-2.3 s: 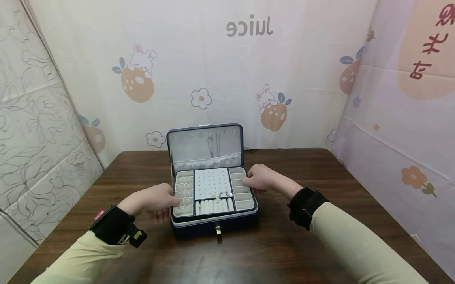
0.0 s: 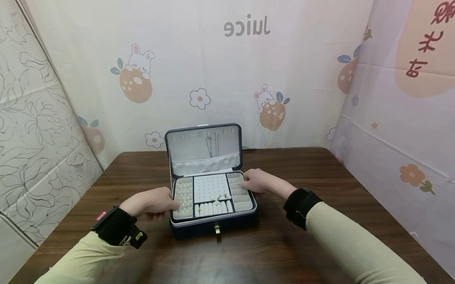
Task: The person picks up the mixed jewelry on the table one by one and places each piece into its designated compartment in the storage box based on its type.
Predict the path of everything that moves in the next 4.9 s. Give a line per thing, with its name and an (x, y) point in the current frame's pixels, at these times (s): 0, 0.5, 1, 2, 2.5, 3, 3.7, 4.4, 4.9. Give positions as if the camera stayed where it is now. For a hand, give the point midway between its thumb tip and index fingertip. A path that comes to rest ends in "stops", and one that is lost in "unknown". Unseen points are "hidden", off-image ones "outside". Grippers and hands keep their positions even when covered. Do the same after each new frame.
navy jewelry box lid: (204, 148) (204, 148) (204, 148) (204, 148) (204, 148) (204, 149) (205, 150) (206, 155) (207, 158)
left hand: (175, 213) (178, 216) (182, 212) (181, 195) (172, 150) (171, 143) (165, 142) (162, 146) (162, 151)

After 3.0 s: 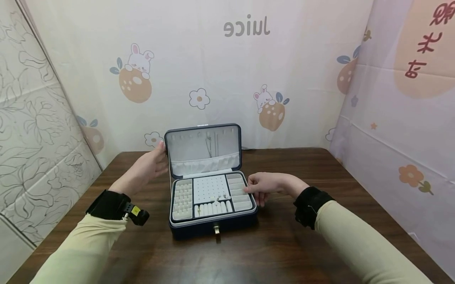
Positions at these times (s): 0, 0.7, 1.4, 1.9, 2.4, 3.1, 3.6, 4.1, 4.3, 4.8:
navy jewelry box lid: (204, 149) (205, 150) (207, 155) (208, 158) (208, 162) (210, 173) (211, 180) (211, 183) stops
left hand: (171, 143) (164, 142) (161, 146) (162, 150) (162, 157) (167, 164) (168, 171) (169, 175) stops

